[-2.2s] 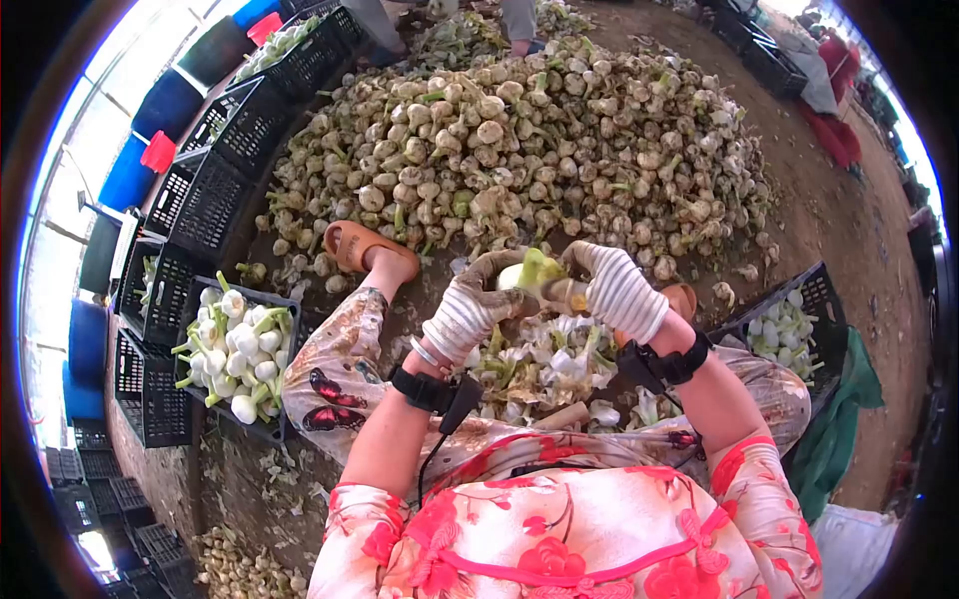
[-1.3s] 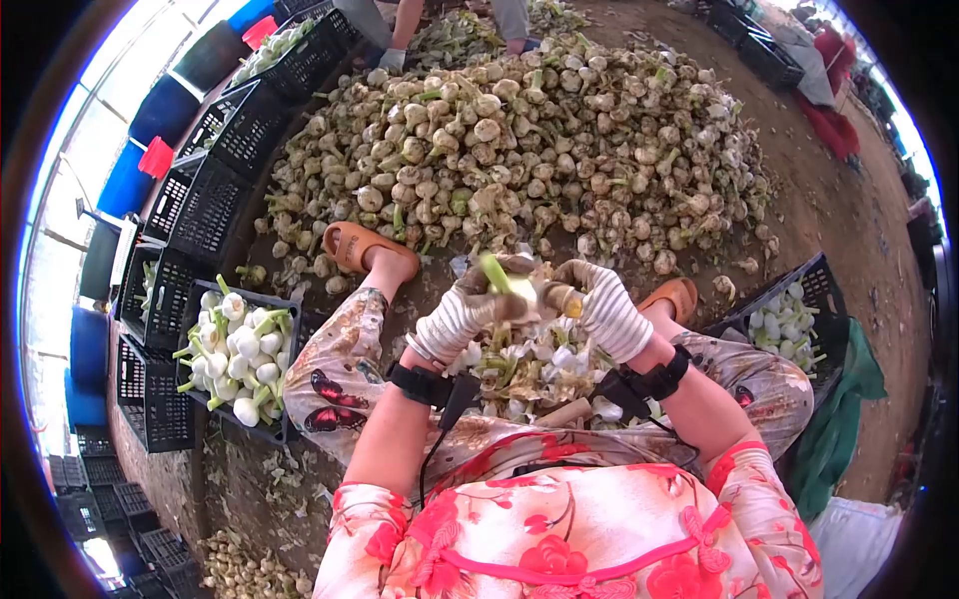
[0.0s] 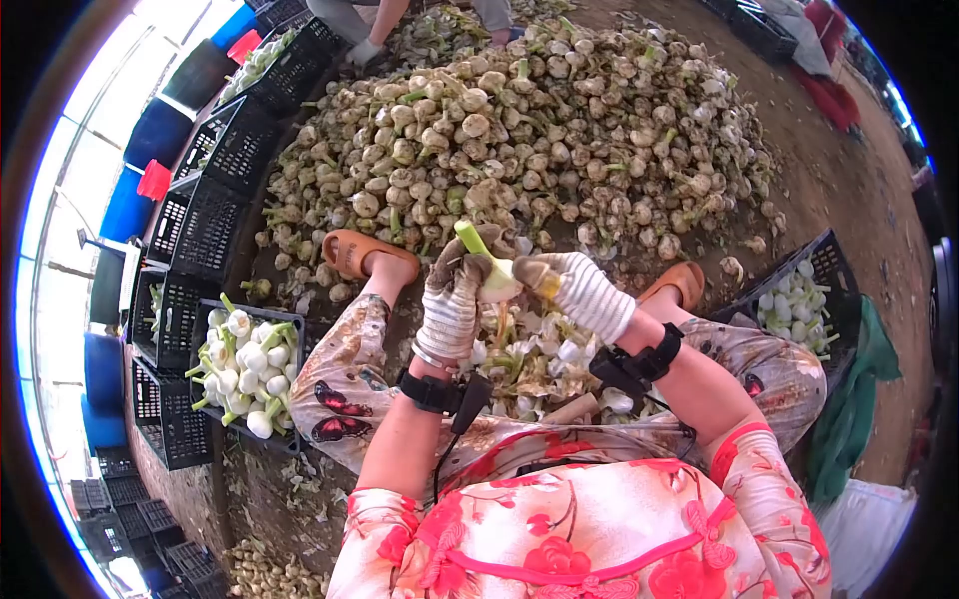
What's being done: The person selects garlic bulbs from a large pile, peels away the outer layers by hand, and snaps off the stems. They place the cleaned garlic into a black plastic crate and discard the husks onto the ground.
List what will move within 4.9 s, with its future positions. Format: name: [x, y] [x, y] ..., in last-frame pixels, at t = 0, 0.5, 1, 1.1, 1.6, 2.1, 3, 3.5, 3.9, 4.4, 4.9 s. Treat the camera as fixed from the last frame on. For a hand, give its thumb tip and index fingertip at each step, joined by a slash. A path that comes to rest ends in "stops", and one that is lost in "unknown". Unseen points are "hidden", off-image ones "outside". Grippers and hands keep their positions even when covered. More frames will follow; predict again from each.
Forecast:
garlic bulb with green stem: [499, 279] [492, 279] [495, 275] [496, 277] [470, 263] [465, 263] hidden hidden hidden hidden hidden
garlic bulb with short stem: hidden hidden hidden hidden hidden hidden hidden hidden [546, 218] [523, 263] [517, 271]
left hand: [477, 256]/[483, 235] [465, 255]/[482, 238] [478, 254]/[484, 236] [487, 261]/[485, 240] [430, 238]/[454, 231] [433, 234]/[459, 231] [547, 245]/[552, 248] [557, 253]/[554, 245] [558, 235]/[533, 196] [492, 251]/[521, 235] [521, 278]/[509, 244]
right hand: [519, 271]/[514, 276] [521, 282]/[513, 286] [517, 278]/[510, 279] [516, 278]/[509, 285] [516, 305]/[510, 282] [543, 343]/[538, 337] [635, 249]/[638, 255] [646, 215]/[650, 209] [560, 203]/[552, 214] [560, 248]/[547, 242] [551, 260]/[540, 260]

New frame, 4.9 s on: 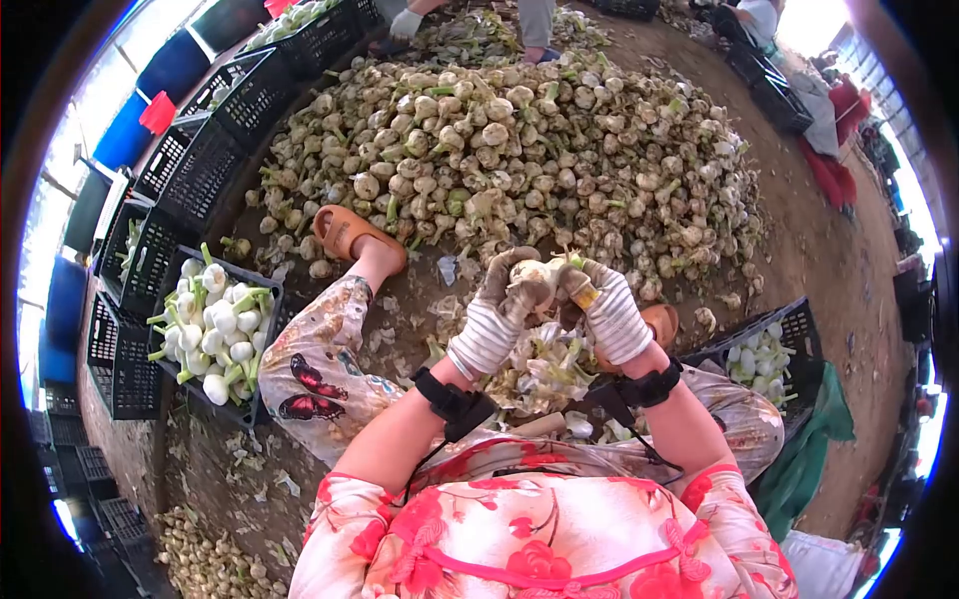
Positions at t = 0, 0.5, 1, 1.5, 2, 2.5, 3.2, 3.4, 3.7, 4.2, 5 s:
garlic bulb with short stem: [532, 282] [527, 278] [515, 267] [523, 280] [534, 291] [487, 262] [525, 269] [529, 271] [495, 261] [614, 269] hidden
large garlic bulb with green stem: hidden hidden hidden hidden hidden hidden [655, 287] [655, 287] [655, 287] [655, 287] [621, 235]
left hand: [539, 288]/[530, 255] [502, 244]/[535, 242] [516, 290]/[512, 240] [526, 297]/[526, 253] [528, 299]/[534, 262] [453, 237]/[482, 230] [513, 262]/[512, 235] [520, 268]/[524, 245] [466, 238]/[490, 233] [609, 233]/[618, 245] [577, 240]/[572, 247]
right hand: [567, 277]/[553, 276] [557, 272]/[547, 258] [571, 264]/[559, 254] [555, 269]/[550, 261] [559, 284]/[560, 277] [548, 346]/[538, 330] [549, 278]/[540, 277] [542, 281]/[536, 278] [551, 333]/[555, 323] [572, 326]/[577, 328] [627, 227]/[630, 217]

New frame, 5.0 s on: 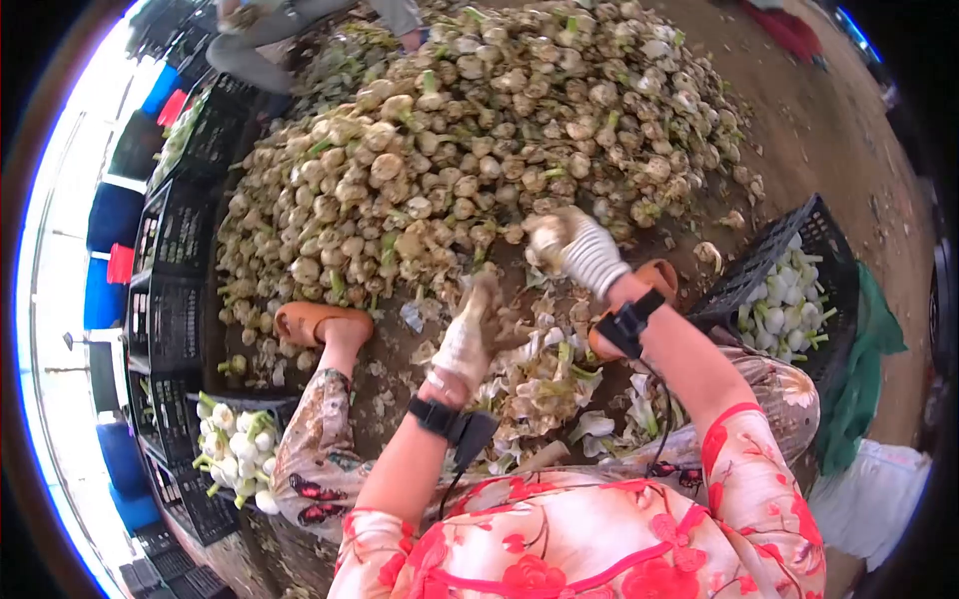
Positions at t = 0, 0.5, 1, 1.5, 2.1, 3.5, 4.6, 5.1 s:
large garlic bulb with green stem: [547, 238] [388, 378] [403, 395] [393, 390] [422, 397] [413, 416] [400, 407] [401, 407]
left hand: [481, 286]/[493, 279] [407, 398]/[373, 348] [363, 404]/[401, 364] [361, 390]/[405, 374] [384, 391]/[417, 371] [399, 447]/[408, 377] [386, 419]/[383, 384] [409, 435]/[403, 398]
right hand: [549, 227]/[551, 208] [399, 359]/[405, 361] [437, 381]/[426, 368] [426, 393]/[420, 349] [439, 370]/[434, 356] [424, 417]/[408, 362] [424, 398]/[431, 383] [429, 417]/[431, 394]

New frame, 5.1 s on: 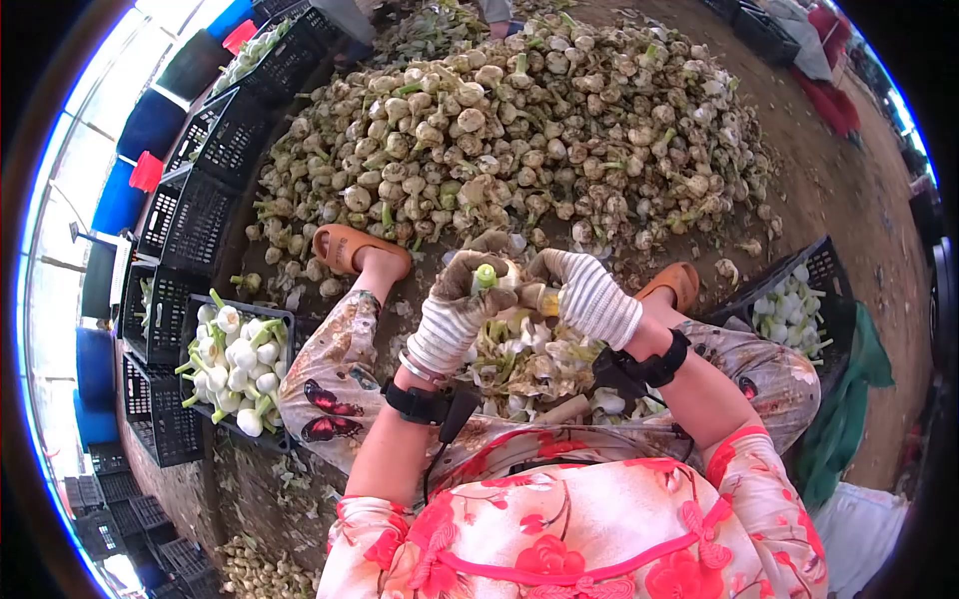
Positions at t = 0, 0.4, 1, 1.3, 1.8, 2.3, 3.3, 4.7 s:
large garlic bulb with green stem: [496, 280] [490, 280] [465, 276] [457, 276] [262, 286] hidden hidden hidden
garlic bulb with thin stem: hidden hidden hidden hidden hidden hidden [479, 204] [472, 283]
left hand: [512, 295]/[505, 267] [494, 285]/[491, 260] [423, 248]/[460, 241] [430, 257]/[455, 250] [248, 304]/[262, 285] [387, 213]/[394, 220] [487, 204]/[463, 178] [477, 301]/[460, 255]
right hand: [521, 295]/[520, 282] [533, 293]/[530, 283] [558, 332]/[560, 318] [525, 291]/[523, 277] [521, 323]/[525, 316] [588, 290]/[593, 283] [514, 190]/[509, 191] [536, 303]/[529, 270]

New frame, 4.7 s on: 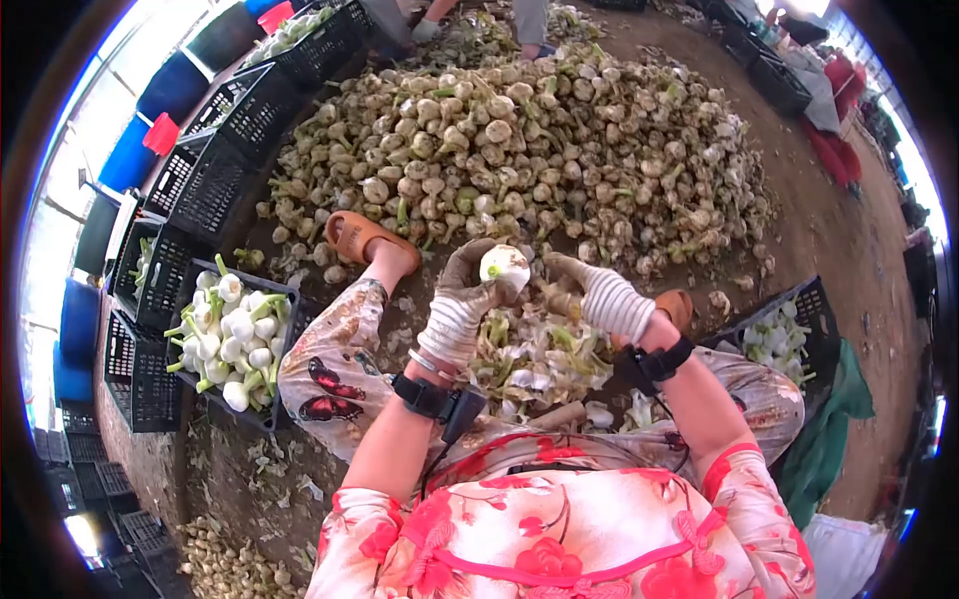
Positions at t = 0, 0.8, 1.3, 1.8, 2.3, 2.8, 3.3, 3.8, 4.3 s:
garlic bulb with thin stem: [505, 270] [527, 284] [477, 266] [754, 259] hidden hidden hidden hidden hidden
small garlic bulb: hidden hidden hidden hidden [627, 251] [541, 234] [532, 275] [529, 271] [530, 239]
left hand: [510, 285]/[494, 244] [509, 286]/[520, 263] [450, 247]/[473, 237] [690, 205]/[706, 218] [567, 274]/[562, 267] [550, 237]/[542, 212] [509, 254]/[542, 255] [539, 280]/[521, 243] [544, 269]/[515, 220]
right hand: [554, 300]/[549, 271] [551, 288]/[551, 280] [562, 319]/[563, 308] [594, 306]/[598, 301] [622, 248]/[625, 254] [580, 226]/[569, 223] [556, 274]/[547, 268] [561, 277]/[557, 261] [560, 263]/[554, 241]

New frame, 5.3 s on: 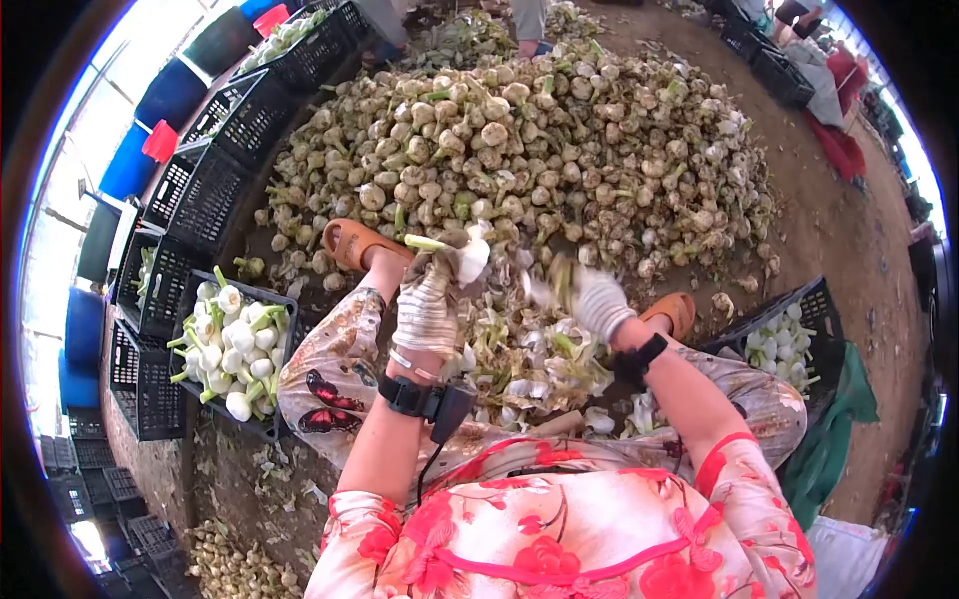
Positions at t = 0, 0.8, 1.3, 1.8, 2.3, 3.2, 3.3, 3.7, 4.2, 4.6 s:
small garlic bulb: [468, 261] [521, 273] hidden hidden hidden hidden hidden hidden hidden hidden
small garlic bulb: hidden hidden [650, 263] [550, 232] [513, 277] [523, 252] [512, 255] [517, 255] [533, 281] [506, 282]
left hand: [442, 252]/[457, 239] [518, 246]/[525, 251] [579, 246]/[581, 252] [551, 231]/[549, 223] [517, 282]/[518, 255] [520, 273]/[519, 240] [522, 278]/[502, 238] [526, 280]/[517, 244] [527, 301]/[525, 269] [497, 269]/[501, 254]
right hand: [560, 305]/[562, 291] [568, 331]/[578, 329] [650, 266]/[657, 264] [565, 249]/[569, 226] [544, 272]/[536, 275] [555, 282]/[551, 264] [544, 289]/[540, 277] [563, 272]/[569, 239] [556, 279]/[555, 267] [539, 280]/[538, 270]

